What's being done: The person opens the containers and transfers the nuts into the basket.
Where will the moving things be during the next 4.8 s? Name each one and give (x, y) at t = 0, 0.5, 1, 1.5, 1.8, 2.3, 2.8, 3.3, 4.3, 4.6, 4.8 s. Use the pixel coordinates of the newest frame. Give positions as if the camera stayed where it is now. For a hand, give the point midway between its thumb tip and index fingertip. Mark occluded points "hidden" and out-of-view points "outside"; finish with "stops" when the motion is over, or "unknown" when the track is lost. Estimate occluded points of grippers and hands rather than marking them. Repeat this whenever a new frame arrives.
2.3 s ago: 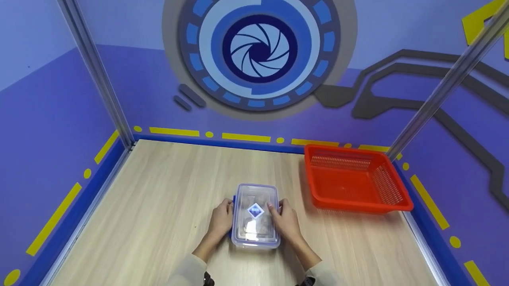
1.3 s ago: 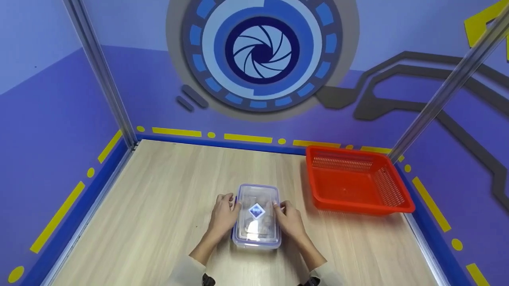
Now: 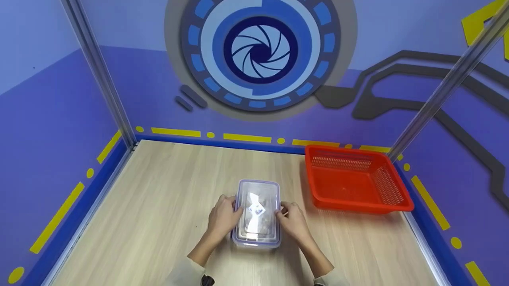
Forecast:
clear plastic lid with blue rim: (258, 211) (258, 205) (254, 181) (254, 168) (254, 171) (253, 180) (245, 182) (217, 179) (189, 196) (188, 201) (187, 204)
left hand: (243, 206) (243, 199) (234, 173) (229, 167) (226, 169) (230, 179) (223, 180) (196, 176) (170, 191) (169, 196) (169, 201)
right hand: (281, 211) (282, 204) (278, 180) (282, 171) (287, 172) (282, 180) (272, 183) (244, 184) (214, 202) (213, 206) (213, 209)

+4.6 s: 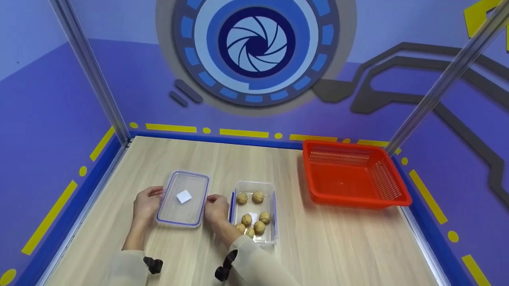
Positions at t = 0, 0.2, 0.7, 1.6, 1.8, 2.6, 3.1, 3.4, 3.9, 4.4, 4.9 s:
left hand: (165, 194) (165, 198) (164, 202) (190, 181) (206, 178) (237, 195) (238, 199) stops
right hand: (210, 203) (210, 206) (210, 208) (214, 194) (226, 191) (256, 204) (250, 213) (249, 215) (248, 218) stops

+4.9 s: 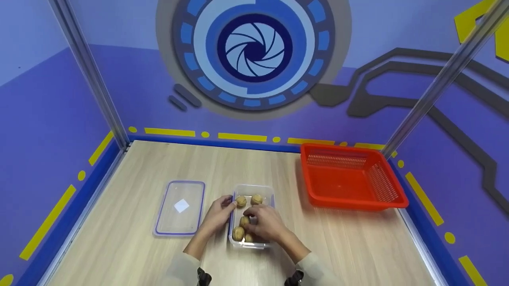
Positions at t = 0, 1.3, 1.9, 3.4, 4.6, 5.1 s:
walnut: (245, 222) (279, 188) (311, 172) (315, 189) stops
right hand: (247, 222) (281, 192) (314, 175) (322, 172) (252, 193) (247, 197)

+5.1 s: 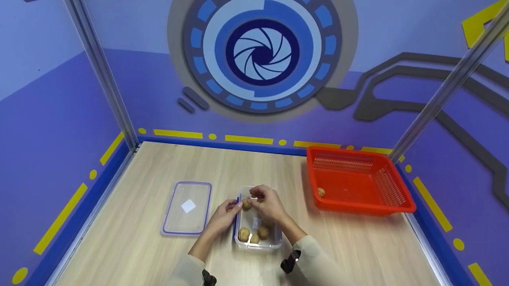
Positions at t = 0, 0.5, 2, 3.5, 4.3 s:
walnut: (247, 204) (247, 203) (248, 205) (313, 166) (335, 176)
right hand: (252, 198) (250, 202) (250, 207) (315, 170) (336, 178)

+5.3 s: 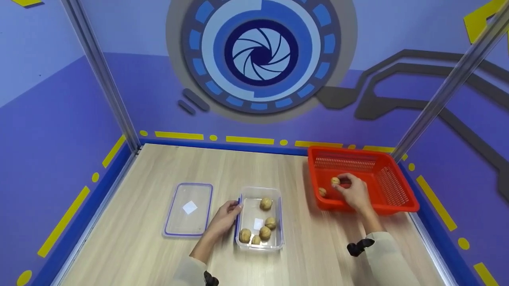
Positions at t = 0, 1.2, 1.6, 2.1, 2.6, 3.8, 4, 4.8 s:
walnut: (335, 182) hidden (351, 201) (351, 201) (351, 201) (351, 201) (351, 201) hidden
walnut: (266, 204) (266, 204) (266, 204) (266, 204) (265, 203) (265, 206) (263, 204) (288, 183)
right hand: (337, 184) (305, 180) (280, 188) (267, 198) (265, 201) (265, 206) (265, 204) (289, 185)

